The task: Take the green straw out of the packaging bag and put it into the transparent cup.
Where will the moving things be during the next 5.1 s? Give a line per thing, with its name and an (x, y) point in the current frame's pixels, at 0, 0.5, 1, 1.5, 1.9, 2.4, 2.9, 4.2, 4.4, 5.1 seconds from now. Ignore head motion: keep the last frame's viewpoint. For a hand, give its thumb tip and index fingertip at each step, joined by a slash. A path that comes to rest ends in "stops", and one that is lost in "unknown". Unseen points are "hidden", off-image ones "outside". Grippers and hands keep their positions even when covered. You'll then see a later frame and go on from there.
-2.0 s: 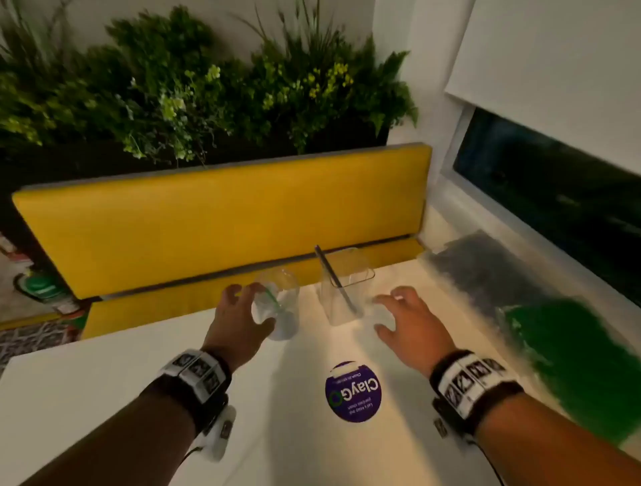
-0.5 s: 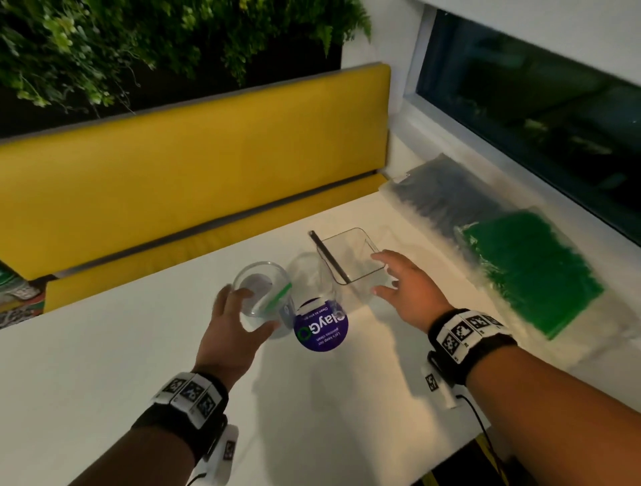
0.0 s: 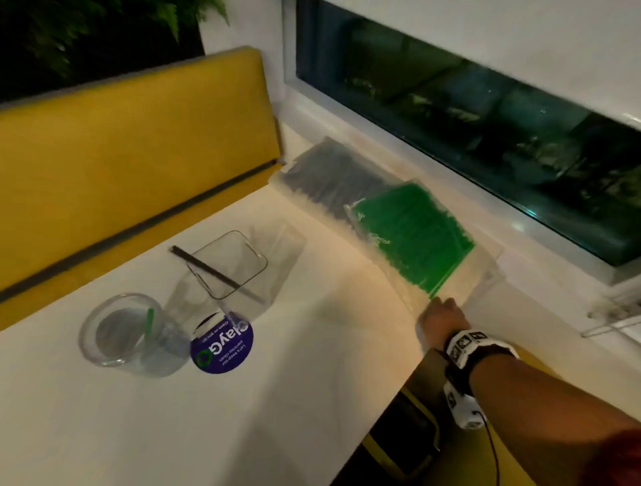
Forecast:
clear bag for green straws: hidden hidden hidden hidden (138, 450) (211, 417) (178, 423) (216, 431) (226, 426) (262, 437)

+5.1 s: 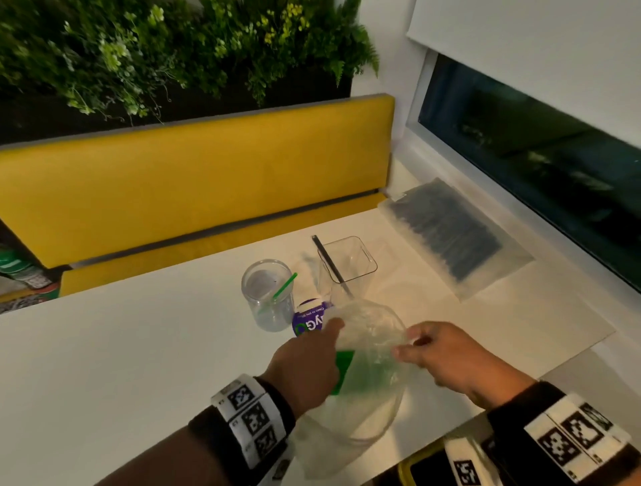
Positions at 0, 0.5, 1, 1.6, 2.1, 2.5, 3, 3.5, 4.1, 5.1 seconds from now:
clear bag for green straws: (359, 386) (370, 368) (347, 366) (355, 378) (357, 376) (352, 386) (356, 383) (351, 386) (333, 375) (335, 385)
bunch of green straws: hidden hidden hidden hidden hidden hidden (368, 367) (349, 320) (246, 256) (276, 264)
left hand: (337, 363)/(347, 321) (327, 335)/(348, 323) (310, 345)/(318, 342) (365, 374)/(368, 376) (365, 388)/(356, 356) (372, 396)/(372, 379) (360, 378)/(363, 367) (367, 341)/(373, 327) (258, 237)/(254, 236) (349, 379)/(349, 359)
right hand: (391, 349)/(396, 346) (381, 328)/(376, 335) (368, 371)/(387, 363) (366, 360)/(370, 346) (381, 374)/(366, 361) (380, 393)/(372, 345) (389, 377)/(374, 349) (386, 363)/(367, 348) (377, 361)/(356, 345) (363, 371)/(342, 341)

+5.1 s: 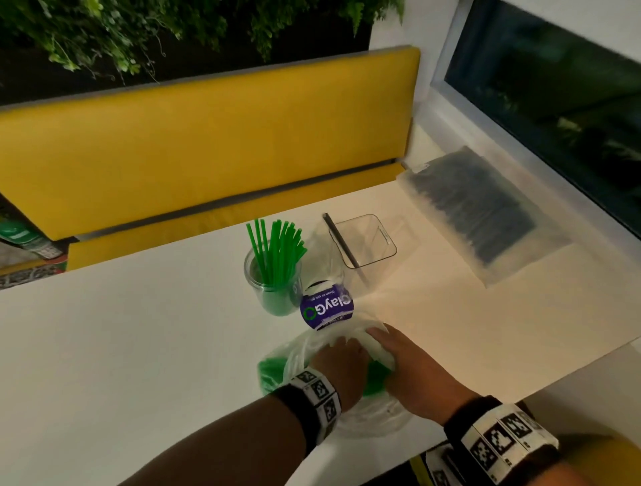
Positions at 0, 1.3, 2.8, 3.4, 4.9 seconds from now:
clear bag for green straws: (346, 381) (339, 378) (337, 379) (357, 394) (340, 389)
left hand: (361, 371)/(361, 348) (224, 178)/(216, 172) (301, 230)/(291, 188) (364, 336)/(364, 337) (229, 181)/(217, 177)
right hand: (377, 366)/(355, 334) (387, 357)/(367, 344) (387, 358)/(366, 342) (393, 359)/(368, 337) (394, 366)/(368, 357)

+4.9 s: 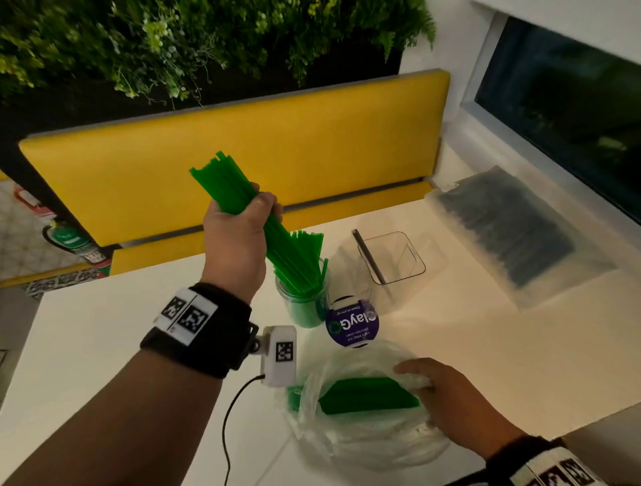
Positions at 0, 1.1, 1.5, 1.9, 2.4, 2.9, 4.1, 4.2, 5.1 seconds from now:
clear bag for green straws: (366, 406) (364, 402) (363, 404) (365, 402) (371, 407) (374, 404) (312, 369) stops
bunch of green straws: hidden hidden hidden hidden (394, 400) (373, 376) (254, 212) (263, 220) hidden
left hand: (269, 197)/(260, 194) (328, 246)/(308, 210) (307, 239)/(313, 212) (347, 251)/(337, 234) (398, 401)/(380, 395) (376, 379)/(373, 379) (261, 188)/(257, 188) (275, 201)/(273, 204) (335, 256)/(329, 245)
right hand: (422, 387)/(394, 375) (416, 379)/(392, 367) (411, 379)/(388, 370) (417, 377)/(390, 366) (417, 395)/(386, 365) (419, 361)/(392, 350) (318, 290)/(316, 288) stops

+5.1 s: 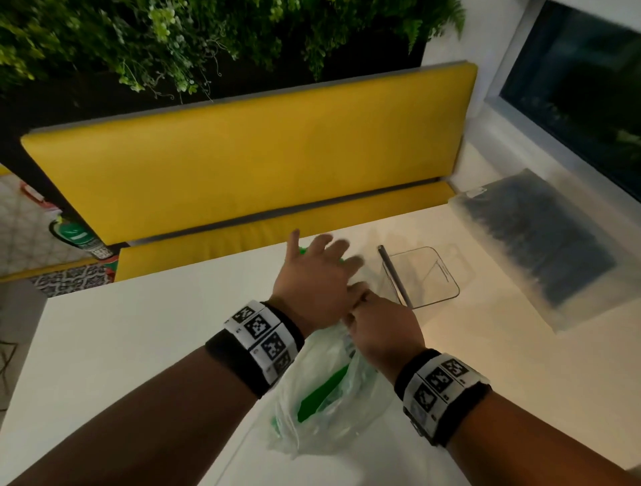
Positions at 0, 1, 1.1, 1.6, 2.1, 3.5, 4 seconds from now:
clear bag for green straws: (329, 393) (366, 415) (368, 417) (389, 425) (368, 434) stops
bunch of green straws: (319, 396) (367, 404) (367, 403) (386, 403) (273, 279) (312, 278) hidden
left hand: (360, 278)/(353, 263) (368, 416)/(358, 391) (371, 410)/(356, 389) (395, 417)/(391, 414) (305, 270)/(309, 272) (341, 281)/(302, 215) (368, 271)/(349, 237)
right hand: (339, 312)/(341, 308) (425, 365)/(413, 351) (421, 398)/(409, 382) (451, 408)/(446, 412) (470, 392)/(481, 393) (340, 307)/(344, 311) (338, 307)/(341, 305)

